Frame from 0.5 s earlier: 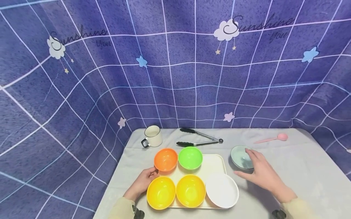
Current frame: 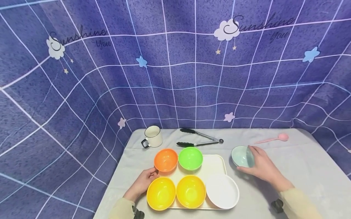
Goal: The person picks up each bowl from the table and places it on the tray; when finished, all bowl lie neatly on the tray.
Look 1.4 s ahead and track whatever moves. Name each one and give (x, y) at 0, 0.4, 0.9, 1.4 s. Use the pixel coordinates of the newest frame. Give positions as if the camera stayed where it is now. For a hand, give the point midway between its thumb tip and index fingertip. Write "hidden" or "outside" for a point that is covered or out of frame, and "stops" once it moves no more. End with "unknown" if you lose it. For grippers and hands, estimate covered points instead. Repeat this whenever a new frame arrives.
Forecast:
pale blue-green bowl: (243, 158) (242, 157) (239, 156) (223, 155)
right hand: (240, 157) (239, 156) (235, 155) (220, 154)

